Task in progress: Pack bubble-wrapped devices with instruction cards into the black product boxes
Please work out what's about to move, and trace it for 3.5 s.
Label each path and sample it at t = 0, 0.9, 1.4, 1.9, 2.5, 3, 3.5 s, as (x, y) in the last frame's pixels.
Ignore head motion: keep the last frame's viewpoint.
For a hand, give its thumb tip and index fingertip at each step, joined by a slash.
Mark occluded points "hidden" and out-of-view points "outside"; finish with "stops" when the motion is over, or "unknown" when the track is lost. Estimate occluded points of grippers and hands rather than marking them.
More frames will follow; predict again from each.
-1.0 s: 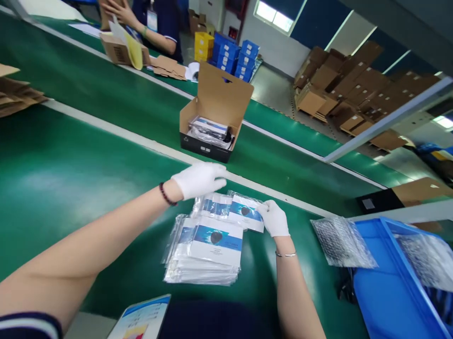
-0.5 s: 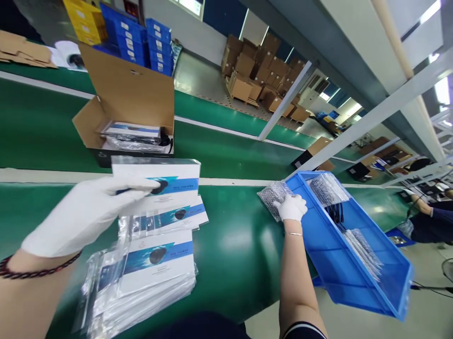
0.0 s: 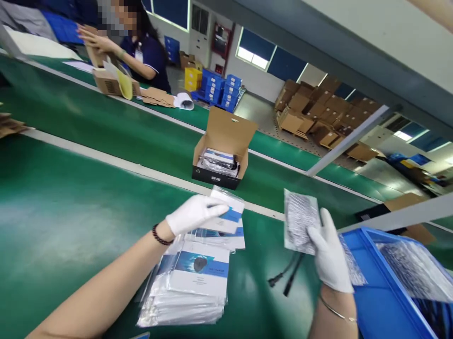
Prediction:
bagged blue and white instruction card: (225, 210) (209, 212) (200, 199) (217, 185) (213, 183) (200, 180) (218, 179)
bubble-wrapped device with black cables: (302, 222) (214, 186) (193, 168) (200, 220) (202, 214) (241, 188) (255, 185)
left hand: (229, 207)/(229, 212) (218, 198)/(223, 195) (197, 176)/(212, 177) (211, 198)/(214, 201) (210, 199)/(210, 201) (186, 194)/(202, 182) (200, 182)/(200, 177)
right hand: (307, 225)/(317, 211) (220, 195)/(230, 202) (249, 186)/(227, 182) (231, 187)/(226, 187) (206, 211)/(207, 189) (223, 197)/(222, 189) (238, 193)/(239, 186)

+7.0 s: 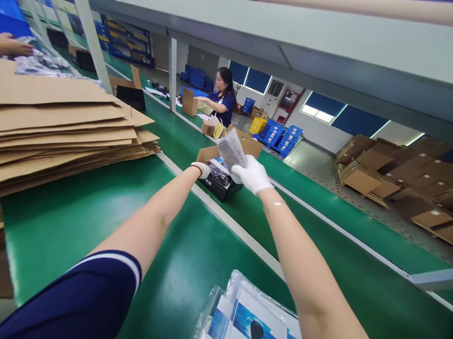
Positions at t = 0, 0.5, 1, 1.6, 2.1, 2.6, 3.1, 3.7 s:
bagged blue and white instruction card: hidden (228, 169) (242, 179) (260, 188) stops
bubble-wrapped device with black cables: (232, 153) (226, 178) (230, 186) (252, 195) (259, 199) stops
bagged blue and white instruction card: hidden hidden hidden (259, 320) (278, 313) outside (311, 297) (279, 310)
bubble-wrapped device with black cables: hidden hidden hidden outside outside outside outside (287, 268)
right hand: (234, 168)/(239, 162) (229, 184)/(232, 176) (235, 199)/(235, 190) (268, 259)/(271, 249) (297, 329)/(294, 320) outside outside (295, 325)/(303, 274)

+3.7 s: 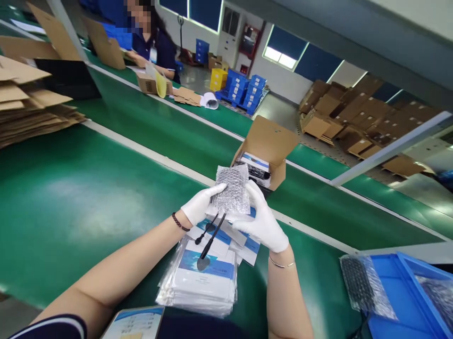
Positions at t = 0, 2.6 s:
bagged blue and white instruction card: (225, 213) (222, 190)
left hand: (229, 186)/(236, 185) (220, 198)/(228, 192)
right hand: (234, 216)/(243, 188) (235, 206)/(237, 195)

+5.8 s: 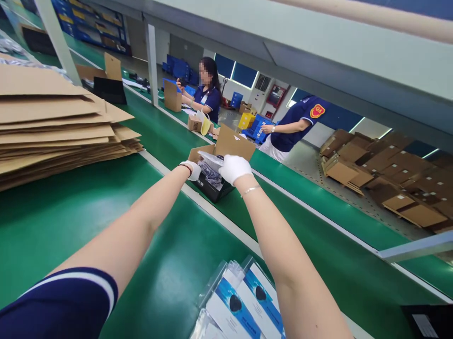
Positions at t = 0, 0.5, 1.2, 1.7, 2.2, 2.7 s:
bagged blue and white instruction card: (212, 158) (216, 165) (239, 183) (258, 195) hidden hidden
bubble-wrapped device with black cables: (210, 172) (216, 177) (234, 189) (244, 193) stops
bagged blue and white instruction card: (263, 297) (263, 297) (263, 297) (273, 292) (284, 254) (280, 282)
bubble-wrapped device with black cables: outside outside outside outside outside (301, 262)
right hand: (224, 168)/(226, 164) (218, 180)/(221, 173) (241, 198)/(245, 196) (271, 300)/(275, 293) outside (306, 288)/(309, 249)

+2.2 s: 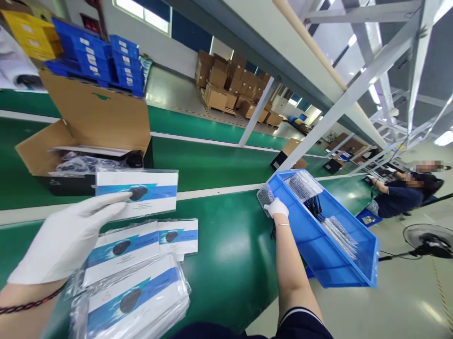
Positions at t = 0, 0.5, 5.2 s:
bagged blue and white instruction card: (137, 193) (147, 215) (149, 199)
bubble-wrapped device with black cables: (267, 198) (133, 189) (100, 267)
left hand: (117, 207)/(126, 200) (149, 193)/(159, 194) (130, 225)/(130, 222)
right hand: (266, 204)/(272, 200) (160, 202)/(167, 173) (154, 201)/(154, 206)

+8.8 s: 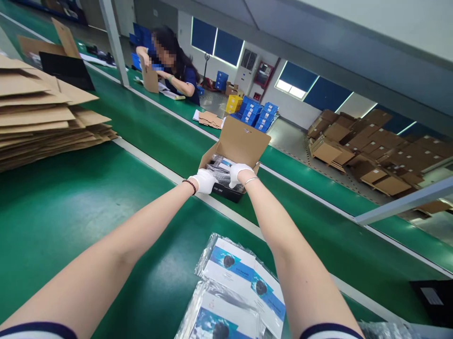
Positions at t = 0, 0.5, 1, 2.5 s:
bagged blue and white instruction card: (226, 164) (241, 173) (255, 178) (255, 178)
bubble-wrapped device with black cables: (220, 174) (234, 181) (249, 186) (249, 186)
bagged blue and white instruction card: (229, 264) (229, 264) (229, 264) (286, 242)
bubble-wrapped device with black cables: outside outside outside (327, 259)
left hand: (209, 190)/(216, 186) (224, 190)/(236, 185) (225, 207)/(235, 199) (290, 243)/(287, 242)
right hand: (232, 187)/(234, 175) (240, 190)/(241, 185) (253, 212)/(257, 207) (332, 271)/(347, 243)

